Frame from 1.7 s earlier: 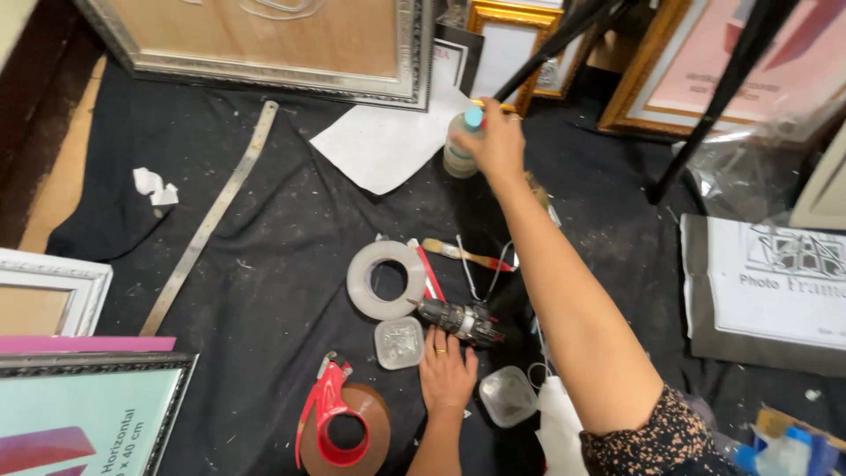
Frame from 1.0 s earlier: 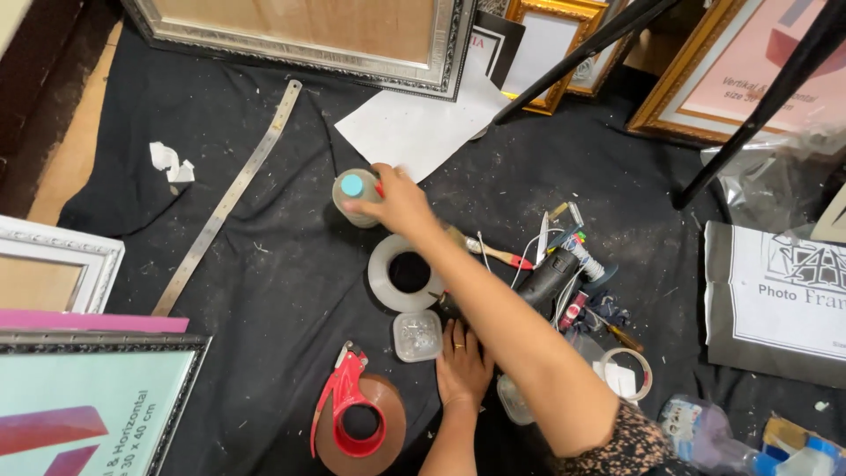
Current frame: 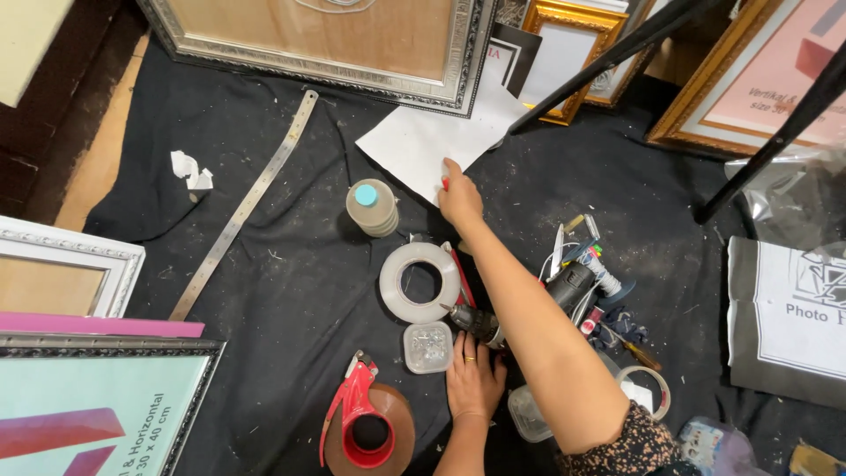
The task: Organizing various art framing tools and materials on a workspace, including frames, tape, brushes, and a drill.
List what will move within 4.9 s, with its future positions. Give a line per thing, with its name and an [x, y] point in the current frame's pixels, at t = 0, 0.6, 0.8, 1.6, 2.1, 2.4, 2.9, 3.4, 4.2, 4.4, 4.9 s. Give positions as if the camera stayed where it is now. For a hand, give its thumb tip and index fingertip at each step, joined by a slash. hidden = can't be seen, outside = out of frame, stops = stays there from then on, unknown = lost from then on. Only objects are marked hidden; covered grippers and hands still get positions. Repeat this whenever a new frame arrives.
wide paintbrush with red-tipped handle: [447, 184] [512, 172] [613, 158] [496, 179] [502, 227] [589, 211] [557, 189] [692, 234] [616, 230] [499, 226] [542, 199]
spool of white cord: [604, 276] [604, 276] [604, 276] [604, 276] [604, 276] [604, 276] [604, 276] [604, 276] [543, 212] [529, 197] [429, 207]
right hand: [445, 191]/[447, 160] [498, 164]/[498, 169] [619, 127]/[630, 151] [513, 198]/[513, 179] [518, 236]/[517, 225] [580, 217]/[591, 199] [543, 207]/[543, 194] [732, 226]/[735, 232] [607, 234]/[617, 227] [509, 222]/[510, 219] [535, 228]/[534, 212]

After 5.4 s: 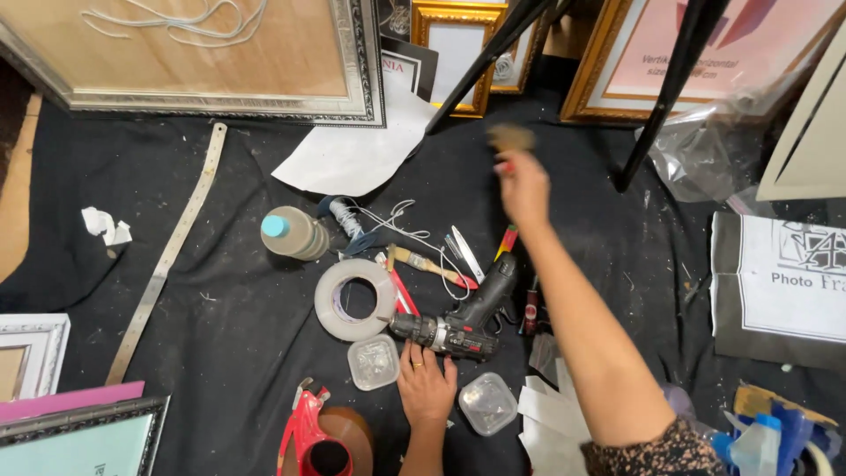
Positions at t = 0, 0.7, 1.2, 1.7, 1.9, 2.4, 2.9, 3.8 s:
wide paintbrush with red-tipped handle: [509, 144] [486, 135] [384, 229] [468, 237] [589, 301] [546, 238] [673, 210] [617, 254]
right hand: [502, 170]/[501, 158] [487, 153]/[487, 139] [413, 229]/[410, 219] [487, 256]/[484, 249] [564, 326]/[564, 319] [553, 249]/[553, 242] [711, 201]/[711, 201] [645, 244]/[650, 243]

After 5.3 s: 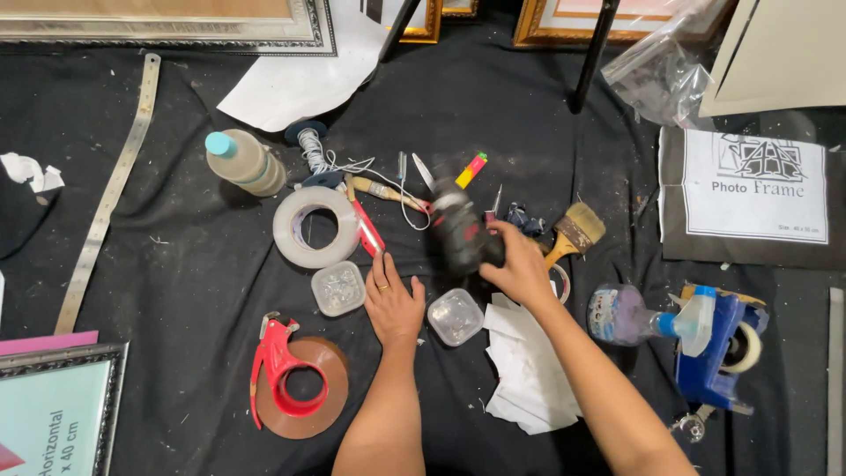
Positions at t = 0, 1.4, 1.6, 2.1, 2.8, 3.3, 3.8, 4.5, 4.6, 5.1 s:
black cordless drill: [463, 235] [557, 122] stops
large clear tape roll: [316, 227] [305, 219] [305, 219] [449, 129] [473, 83] stops
red dispenser with brown tape: [299, 382] [299, 382] [299, 382] [299, 382] [299, 382] [299, 387] [372, 207] [500, 69] [506, 63] [506, 63]
small clear plastic container: [338, 288] [338, 288] [338, 288] [338, 288] [338, 288] [338, 288] [338, 288] [338, 288] [338, 288] [364, 244]
right hand: [482, 270]/[489, 224] [350, 224]/[327, 208] [365, 241]/[348, 222] [447, 170]/[453, 140] [288, 308]/[269, 296] [274, 362]/[252, 367] [378, 192]/[370, 155] [512, 52]/[519, 3] [487, 43]/[486, 3] [345, 270]/[336, 228]

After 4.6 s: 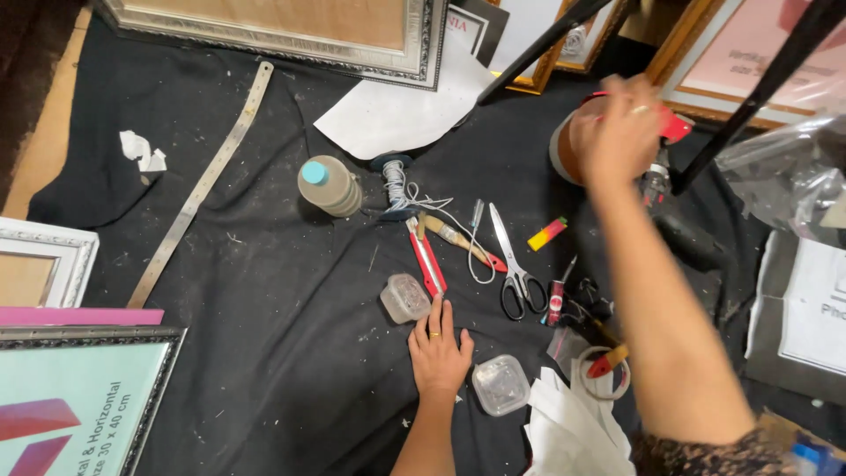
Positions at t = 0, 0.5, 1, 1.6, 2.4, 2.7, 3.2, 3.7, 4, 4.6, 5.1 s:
small clear plastic container: [404, 299] [422, 297] [500, 377] [518, 386] [573, 301] [543, 189] [534, 123] stops
small clear plastic container: [501, 385] [501, 385] [501, 385] [513, 399] [557, 308] [534, 203] [526, 139] [532, 149] stops
black-handled scissors: [513, 270] [513, 270] [513, 270] [513, 270] [513, 270] [513, 270] [513, 270] [513, 270] [519, 258] [527, 275] [686, 194]
left hand: [464, 333]/[444, 303] [466, 330]/[453, 320] [463, 338]/[457, 308] [508, 392]/[499, 375] [503, 263]/[492, 234] [497, 257]/[489, 234] [494, 253]/[486, 232] [493, 250]/[483, 231] [472, 250]/[471, 233] [477, 306]/[466, 283] [471, 306]/[468, 280]
right hand: [599, 118]/[610, 81] [401, 329]/[400, 282] [465, 420]/[491, 345] [530, 383]/[531, 360] [582, 303]/[579, 292] [546, 177]/[555, 180] [538, 111]/[546, 140] [546, 224]/[537, 225] [501, 279]/[521, 259] [507, 280]/[528, 267] [651, 201]/[682, 188]

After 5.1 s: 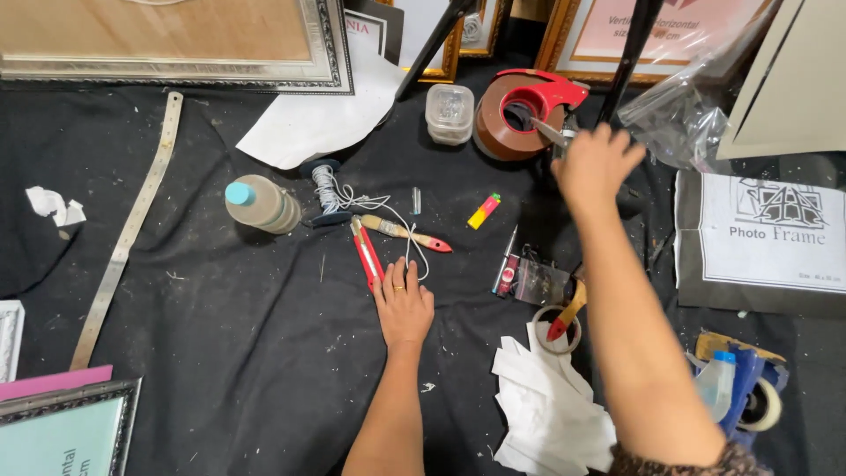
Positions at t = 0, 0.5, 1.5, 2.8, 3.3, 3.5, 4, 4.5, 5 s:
wide paintbrush with red-tipped handle: [570, 308] [570, 308] [570, 308] [570, 308] [570, 308] [570, 308] [586, 298] [591, 135] [544, 109]
black-handled scissors: [555, 135] [523, 124] [523, 124] [523, 124] [523, 124] [523, 124] [523, 124] hidden hidden
narrow paintbrush with red-tipped handle: [403, 233] [382, 224] [542, 123] [533, 125] [533, 125] [533, 125] [533, 125] hidden hidden
red utility knife: [366, 253] [366, 253] [366, 253] [497, 165] [525, 113] [525, 113] [525, 113] [525, 113] hidden
right hand: [560, 161]/[582, 145] [394, 235]/[391, 231] [536, 124]/[564, 90] [513, 175]/[516, 161] [601, 130]/[609, 116] [604, 247]/[604, 251] [569, 275]/[603, 265] [579, 125]/[641, 105] [533, 125]/[581, 81]

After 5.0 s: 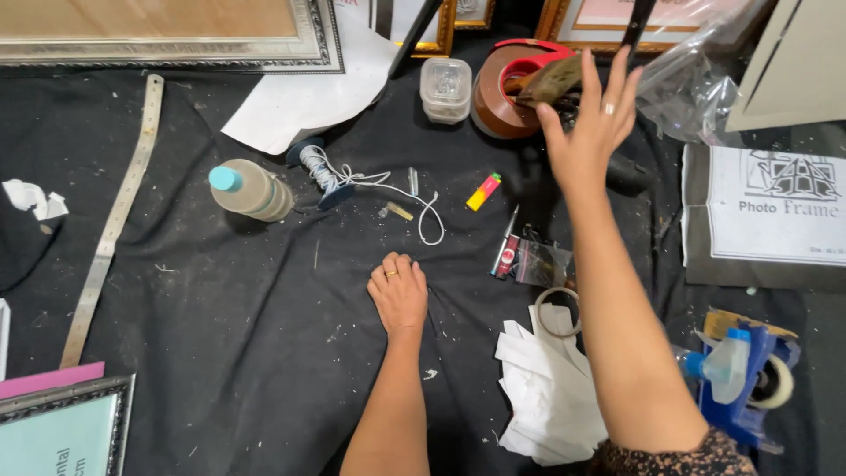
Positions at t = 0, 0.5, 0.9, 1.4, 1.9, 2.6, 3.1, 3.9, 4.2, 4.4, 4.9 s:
yellow and pink lighter: [484, 192] [477, 203] [516, 214] [560, 144] [553, 64] [491, 278] [506, 165] [501, 86] hidden hidden hidden
thin silver pen: [505, 239] [505, 239] [505, 253] [519, 154] hidden hidden hidden hidden hidden hidden hidden
small red glue tube: [508, 257] [508, 257] [508, 257] [508, 257] [508, 257] [483, 275] [485, 166] [499, 101] [503, 82] [504, 90] hidden
right hand: [534, 102]/[585, 53] [482, 216]/[490, 200] [502, 226]/[523, 228] [545, 141]/[564, 122] [558, 82]/[586, 27] [487, 289]/[499, 278] [491, 176]/[494, 177] [509, 74]/[517, 63] [530, 53]/[533, 51] [512, 72]/[536, 68] [478, 97]/[480, 94]

